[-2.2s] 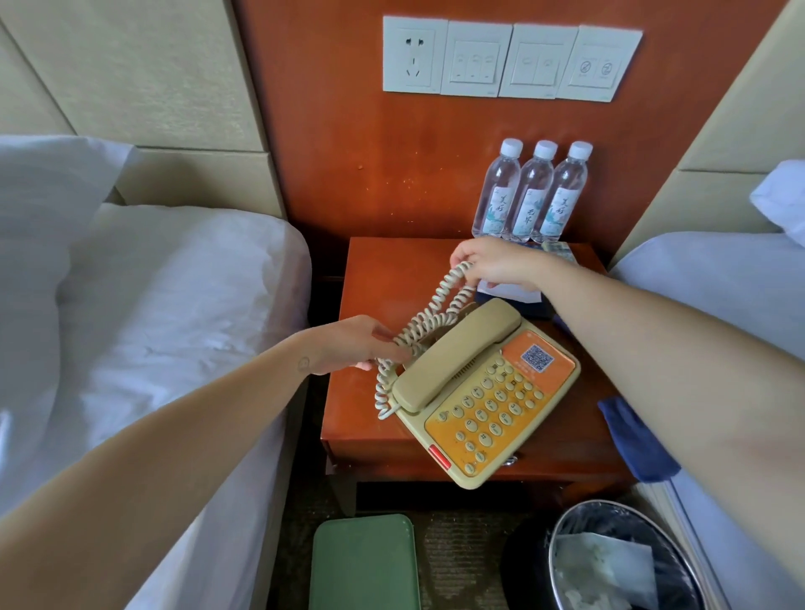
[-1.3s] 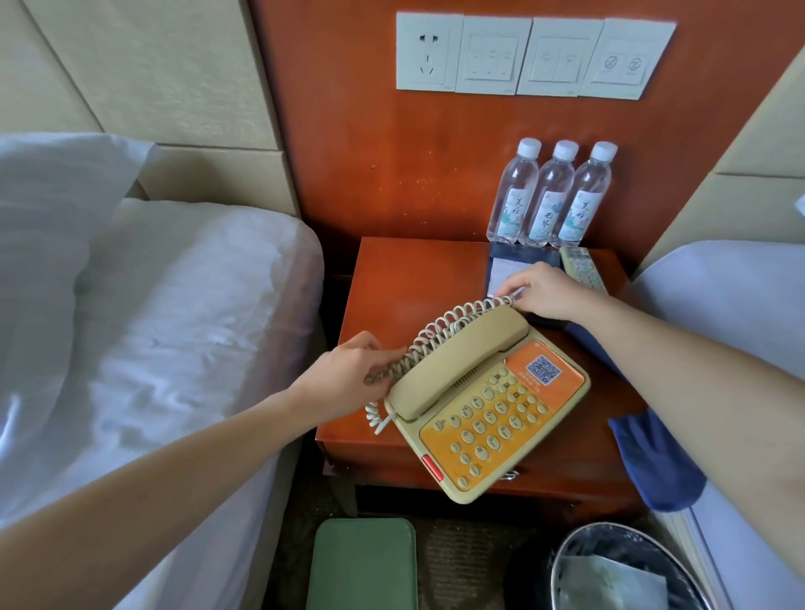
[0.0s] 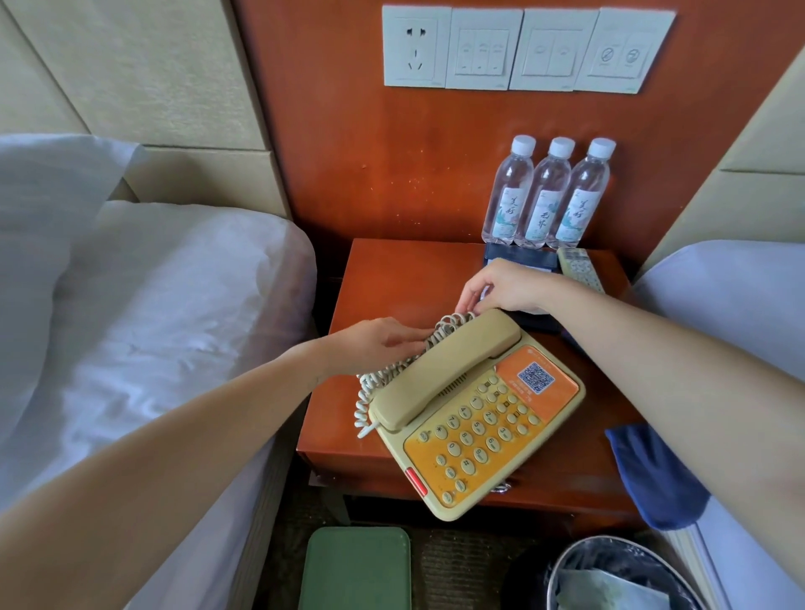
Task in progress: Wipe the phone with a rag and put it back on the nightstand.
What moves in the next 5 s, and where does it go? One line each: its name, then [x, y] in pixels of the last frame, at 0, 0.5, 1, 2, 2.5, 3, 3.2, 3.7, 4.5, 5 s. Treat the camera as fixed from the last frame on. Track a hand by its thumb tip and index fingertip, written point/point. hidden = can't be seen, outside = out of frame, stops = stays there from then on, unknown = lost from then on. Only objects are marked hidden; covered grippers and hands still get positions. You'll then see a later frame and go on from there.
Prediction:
beige and orange corded telephone: [475, 410] [477, 411] [479, 410] [474, 411] [472, 413] [472, 415] [470, 412] [436, 359] [411, 261] [428, 255]
left hand: [423, 346]/[441, 330] [400, 361]/[416, 331] [369, 392]/[378, 371] [388, 361]/[402, 332] [462, 393]/[437, 328] [460, 358]/[423, 351] [469, 365]/[423, 353] [408, 332]/[378, 340] [385, 248]/[373, 269] [403, 244]/[392, 258]
right hand: [483, 314]/[460, 317] [461, 321]/[470, 316] [475, 318]/[473, 315] [471, 308]/[463, 316] [567, 336]/[560, 354] [507, 420]/[520, 437] [503, 421]/[518, 425] [471, 354]/[483, 348] [443, 263]/[438, 253] [457, 266]/[452, 255]

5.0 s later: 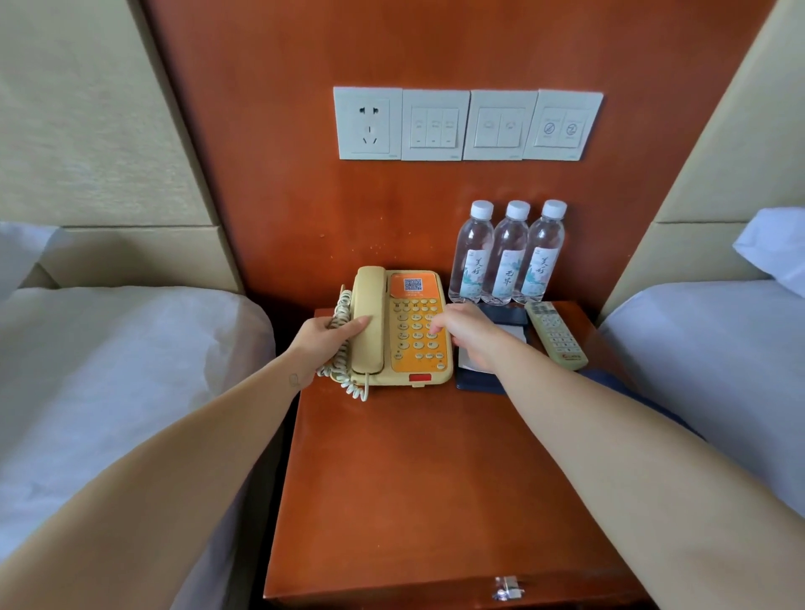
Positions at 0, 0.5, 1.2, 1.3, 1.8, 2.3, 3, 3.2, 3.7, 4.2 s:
blue rag: [623, 391] [623, 391] [623, 391] [623, 391] [682, 488] [584, 426] [496, 347] [502, 323] [512, 385] [472, 571]
left hand: [372, 317]/[361, 332] [478, 387]/[482, 360] [497, 377]/[496, 358] [525, 373]/[520, 350] [578, 408]/[572, 401] [553, 329]/[529, 324] [406, 227]/[405, 221] [356, 192]/[358, 186] [296, 323]/[304, 325] [318, 528]/[322, 525]
right hand: [431, 335]/[424, 323] [537, 355]/[530, 353] [552, 352]/[537, 338] [588, 344]/[574, 334] [609, 397]/[611, 399] [605, 322]/[652, 326] [667, 318]/[678, 317] [676, 237]/[671, 228] [717, 334]/[701, 329] [627, 529]/[603, 522]

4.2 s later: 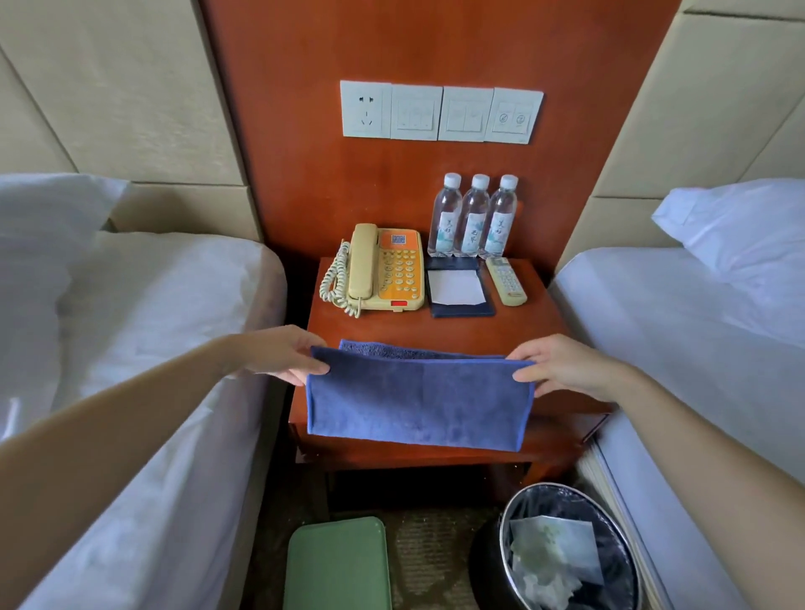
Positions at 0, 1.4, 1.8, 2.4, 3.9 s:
blue rag: [419, 396] [444, 378] [475, 381] [444, 397] outside
left hand: [325, 370]/[327, 374] [412, 299]/[411, 314] [445, 366]/[414, 377] [401, 370]/[404, 370] [311, 599]/[312, 590]
right hand: [516, 377]/[503, 375] [405, 347]/[411, 334] [504, 383]/[512, 379] [475, 392]/[478, 386] [358, 605]/[363, 578]

